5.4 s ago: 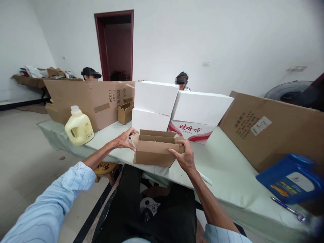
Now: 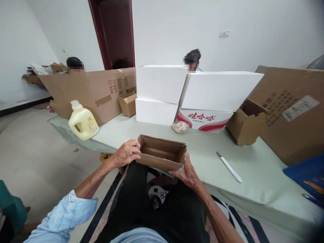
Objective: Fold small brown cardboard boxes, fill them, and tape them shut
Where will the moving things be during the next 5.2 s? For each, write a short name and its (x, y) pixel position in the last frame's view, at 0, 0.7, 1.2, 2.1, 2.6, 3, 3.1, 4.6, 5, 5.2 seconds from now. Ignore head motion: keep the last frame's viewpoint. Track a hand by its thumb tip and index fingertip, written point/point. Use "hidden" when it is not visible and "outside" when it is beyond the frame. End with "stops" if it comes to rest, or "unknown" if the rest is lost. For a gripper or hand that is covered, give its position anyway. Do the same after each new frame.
white-handled knife: (229, 167) (229, 167) (229, 167) (186, 148) (176, 150) (174, 152) (175, 152) (222, 168) stops
left hand: (141, 155)/(140, 157) (140, 164)/(149, 150) (144, 162)/(145, 136) (145, 162)/(138, 146) (145, 164)/(139, 148) (145, 164)/(138, 148) (145, 165)/(139, 149) (148, 155)/(151, 145) (154, 143)/(156, 146) (154, 142)/(156, 144)
right hand: (169, 170)/(181, 147) (183, 151)/(175, 156) (190, 154)/(186, 161) (193, 155)/(189, 152) (183, 155)/(181, 153) (181, 157)/(180, 156) (181, 156)/(180, 156) (165, 156)/(165, 143) (162, 155)/(163, 143) (162, 154)/(163, 142)

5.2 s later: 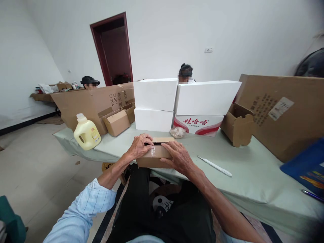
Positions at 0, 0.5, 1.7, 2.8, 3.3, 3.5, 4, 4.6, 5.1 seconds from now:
small brown cardboard box: (156, 153) (156, 153) (156, 156) (156, 166) (157, 166) (157, 166) (158, 166) (156, 168) (155, 163)
strip of clear tape: (153, 151) (153, 147) hidden (161, 164) (161, 161) (161, 160) (162, 167) (162, 160) (151, 146)
left hand: (152, 146)/(154, 148) (152, 146)/(153, 150) (144, 138)/(142, 139) (159, 163)/(157, 159) (156, 163)/(155, 159) (156, 162)/(156, 153) (156, 168)/(157, 168) (156, 157)/(156, 162) (152, 141)/(149, 143)
right hand: (160, 157)/(161, 146) (160, 157)/(161, 145) (165, 157)/(167, 147) (164, 172)/(165, 163) (164, 172)/(165, 163) (164, 171)/(166, 162) (163, 171)/(165, 163) (162, 173)/(165, 166) (161, 170)/(163, 162)

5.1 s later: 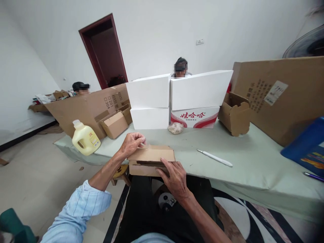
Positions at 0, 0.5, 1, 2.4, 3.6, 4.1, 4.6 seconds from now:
small brown cardboard box: (152, 161) (152, 154) (155, 153) (163, 155) (160, 158) (158, 154) (157, 154)
strip of clear tape: (142, 144) (138, 134) (154, 134) (179, 128) hidden hidden hidden
left hand: (147, 139)/(145, 142) (142, 127)/(140, 131) (157, 127)/(155, 131) (177, 130)/(178, 127) (142, 162)/(148, 144) (140, 165)/(147, 142) (139, 166)/(145, 146)
right hand: (158, 167)/(159, 159) (159, 160)/(159, 152) (164, 166)/(163, 159) (166, 170)/(165, 162) (164, 136)/(162, 140) (160, 139)/(158, 134) (171, 157)/(175, 150)

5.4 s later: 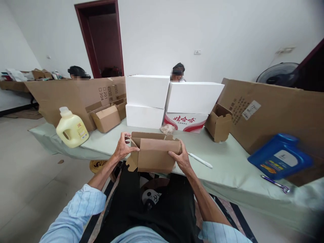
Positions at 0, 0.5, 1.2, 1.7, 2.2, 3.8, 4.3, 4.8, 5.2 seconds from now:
small brown cardboard box: (153, 153) (155, 152) (191, 155) (300, 122) (246, 121) hidden hidden (230, 123) (230, 123)
small brown cardboard box: (106, 119) (106, 119) (106, 119) (106, 119) (106, 119) (109, 117) (111, 117) (133, 137) (151, 155)
left hand: (140, 148)/(129, 136) (137, 142)/(129, 133) (141, 142)/(138, 137) (141, 154)/(137, 155) (141, 155)/(138, 156) (108, 119)/(100, 111) (106, 118)/(103, 117) (120, 141)/(117, 141) (131, 159)/(127, 161)
right hand: (169, 151)/(174, 141) (172, 152)/(170, 151) (197, 170)/(196, 177) (276, 147)/(269, 151) (241, 139)/(239, 141) unknown

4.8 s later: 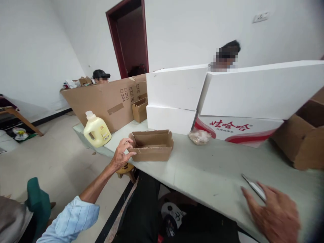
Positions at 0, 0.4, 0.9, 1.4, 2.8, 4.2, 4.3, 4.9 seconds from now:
small brown cardboard box: (151, 146) (172, 173) (177, 172) (177, 173) (174, 163) (174, 163) (174, 163) (171, 161)
white-handled knife: (255, 188) (255, 188) (255, 188) (255, 188) (191, 171) (246, 192) (245, 195) (261, 228)
left hand: (135, 151)/(132, 151) (143, 179)/(139, 181) (147, 190)/(146, 160) (149, 187)/(156, 169) (154, 179)/(154, 153) (151, 181)/(153, 153) (151, 180)/(154, 153) (154, 178)/(157, 157)

